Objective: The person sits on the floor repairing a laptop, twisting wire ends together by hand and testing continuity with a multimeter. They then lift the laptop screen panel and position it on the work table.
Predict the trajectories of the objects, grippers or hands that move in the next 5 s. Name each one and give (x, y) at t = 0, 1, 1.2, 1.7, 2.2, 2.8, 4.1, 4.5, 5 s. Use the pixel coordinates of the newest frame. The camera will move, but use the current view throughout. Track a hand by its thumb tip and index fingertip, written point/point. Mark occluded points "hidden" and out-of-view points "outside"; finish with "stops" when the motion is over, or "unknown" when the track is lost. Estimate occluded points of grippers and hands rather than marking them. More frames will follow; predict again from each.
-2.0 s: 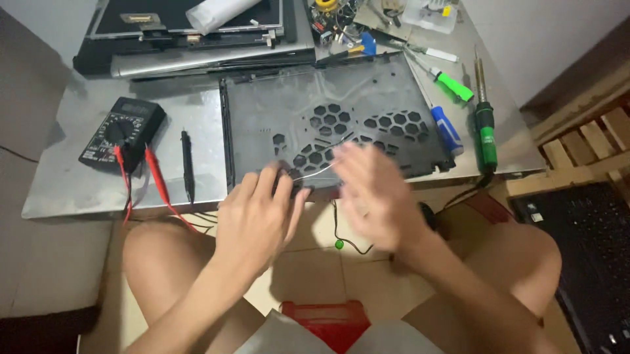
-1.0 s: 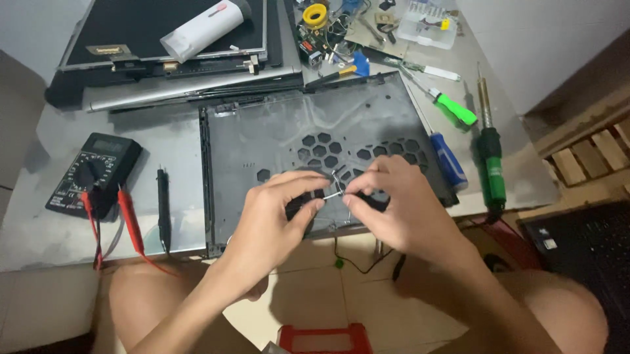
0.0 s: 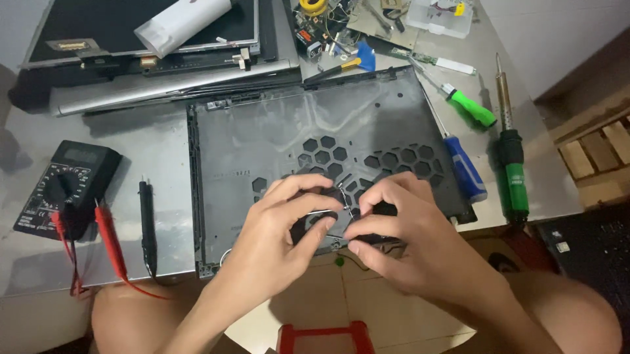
thin white and black wires: (331, 211) (339, 214) (341, 215) (334, 221) (328, 218) (311, 220) (278, 234) (278, 239) (249, 252)
left hand: (325, 226)/(337, 212) (318, 261)/(319, 259) (329, 263)/(328, 247) (319, 266)/(328, 204) (309, 237)/(308, 201) (311, 249)/(303, 195) (229, 264)/(229, 254) (226, 269)/(232, 259) (226, 267)/(237, 252)
right hand: (357, 254)/(351, 244) (356, 249)/(356, 245) (359, 249)/(358, 245) (364, 231)/(365, 223) (369, 214)/(359, 199) (324, 241)/(320, 198) (326, 239)/(318, 200) (324, 243)/(315, 203) (268, 271)/(252, 246)

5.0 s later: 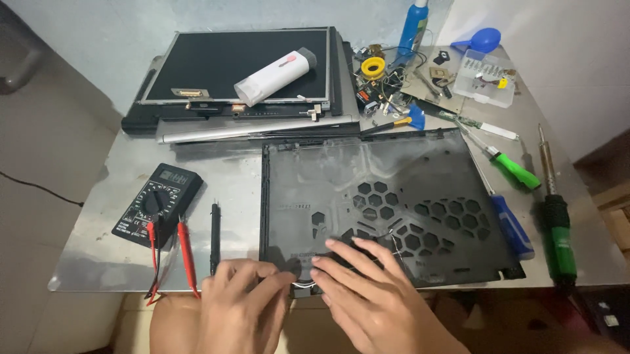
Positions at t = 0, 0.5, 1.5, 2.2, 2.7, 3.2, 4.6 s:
thin white and black wires: (306, 283) (311, 283) (328, 286) (336, 285) (327, 286) (319, 286) (330, 285)
left hand: (281, 295)/(293, 282) (297, 291)/(297, 286) (314, 315)/(310, 296) (314, 313)/(329, 290) (306, 316)/(306, 288) (291, 311)/(293, 292) (319, 292)/(325, 277)
right hand: (326, 303)/(314, 278) (329, 296)/(323, 282) (355, 313)/(342, 245) (356, 311)/(336, 273) (356, 308)/(340, 280) (349, 303)/(343, 285) (337, 297)/(336, 285)

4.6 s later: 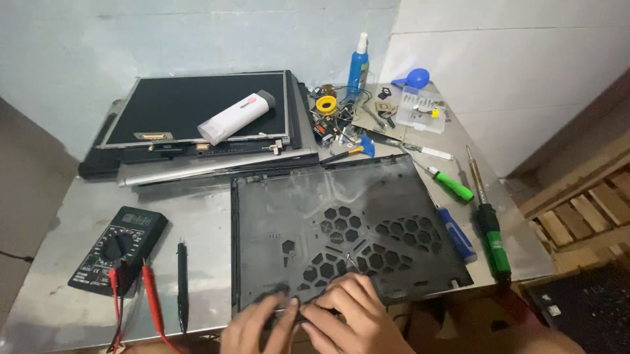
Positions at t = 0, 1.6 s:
thin white and black wires: (301, 313) (313, 287)
left hand: (292, 321)/(297, 306) (252, 313)/(260, 308)
right hand: (308, 323)/(305, 311) (377, 317)/(380, 316)

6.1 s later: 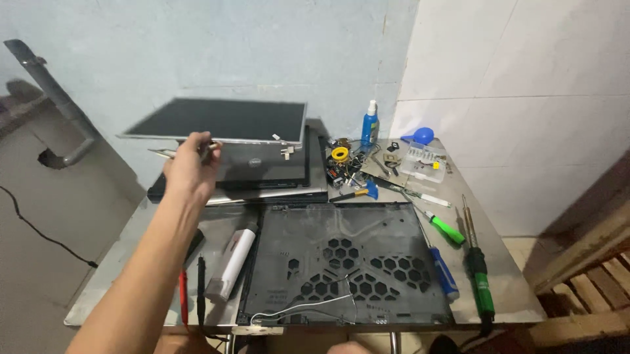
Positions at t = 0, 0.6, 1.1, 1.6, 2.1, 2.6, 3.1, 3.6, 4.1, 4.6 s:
laptop LCD screen panel: (219, 120) (391, 267) (367, 262) (356, 260) (356, 261) (345, 259) (342, 258) (347, 268) (352, 263) (368, 256)
left hand: (201, 139)/(200, 142) outside (361, 345)/(357, 324) (327, 341)/(330, 313) (246, 340)/(241, 319) (235, 339)/(241, 321) (234, 336)/(237, 324) (242, 340)/(240, 331) (417, 342)/(438, 301) (448, 340)/(446, 298)

